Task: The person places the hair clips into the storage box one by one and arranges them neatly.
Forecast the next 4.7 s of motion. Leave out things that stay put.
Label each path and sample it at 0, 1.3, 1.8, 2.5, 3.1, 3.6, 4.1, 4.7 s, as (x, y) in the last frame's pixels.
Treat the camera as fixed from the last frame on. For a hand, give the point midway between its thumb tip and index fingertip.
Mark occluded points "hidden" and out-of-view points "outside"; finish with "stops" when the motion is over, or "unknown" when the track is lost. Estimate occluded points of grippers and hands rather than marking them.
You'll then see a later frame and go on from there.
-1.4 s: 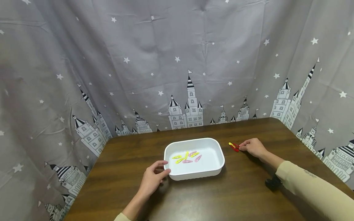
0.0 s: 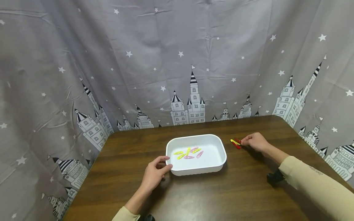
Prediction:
red hair clip: (238, 141) (233, 128) (229, 125) (218, 124) (205, 127) (198, 136) (188, 144) (184, 152)
right hand: (234, 143) (227, 131) (224, 127) (214, 125) (202, 128) (195, 135) (186, 143) (182, 150)

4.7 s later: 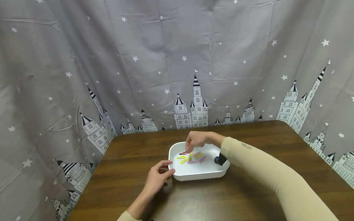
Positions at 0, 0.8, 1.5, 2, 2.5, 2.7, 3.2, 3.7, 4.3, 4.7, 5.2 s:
red hair clip: (184, 153) (182, 161) (190, 168) stops
right hand: (182, 152) (178, 157) (184, 148) (194, 141) (208, 136) (213, 135) (227, 136) (231, 141) (230, 144) stops

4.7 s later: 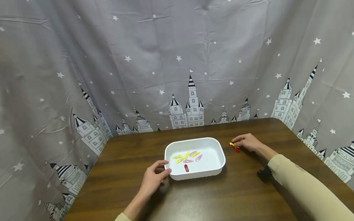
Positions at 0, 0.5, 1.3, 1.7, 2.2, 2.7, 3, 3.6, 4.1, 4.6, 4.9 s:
yellow hair clip: (232, 144) (233, 144) (233, 143) (233, 143) (233, 144) (234, 143) (234, 143) (235, 141) (235, 138) (231, 134) (229, 132)
right hand: (226, 143) (226, 144) (227, 143) (227, 144) (228, 144) (228, 144) (229, 144) (229, 142) (230, 138) (226, 135) (223, 132)

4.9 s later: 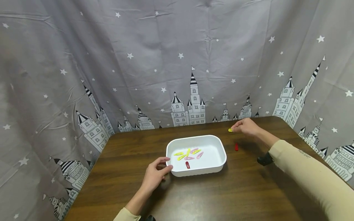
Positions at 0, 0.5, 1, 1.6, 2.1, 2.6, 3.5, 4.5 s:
yellow hair clip: (231, 130) (223, 127) (215, 127) (205, 128) (193, 131) (184, 140) (178, 147) (182, 160)
right hand: (225, 130) (217, 127) (209, 126) (199, 127) (188, 131) (178, 140) (173, 146) (179, 140)

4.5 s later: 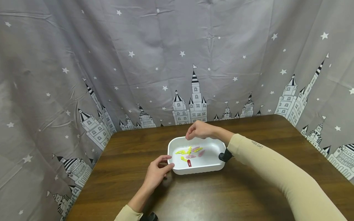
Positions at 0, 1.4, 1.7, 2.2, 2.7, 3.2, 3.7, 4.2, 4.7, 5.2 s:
right hand: (181, 138) (214, 131) (219, 131) (227, 133) (231, 136) (233, 139) (232, 141) stops

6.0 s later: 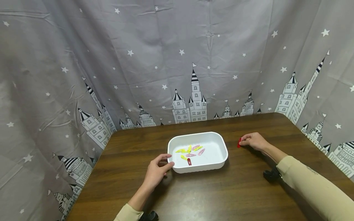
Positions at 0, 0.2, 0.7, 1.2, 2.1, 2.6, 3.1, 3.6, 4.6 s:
red hair clip: (240, 143) (240, 143) (240, 143) (240, 144) (238, 136) (234, 130) (230, 127) (223, 127) (208, 130)
right hand: (233, 143) (233, 143) (233, 143) (234, 143) (232, 135) (228, 131) (224, 127) (216, 126) (201, 130)

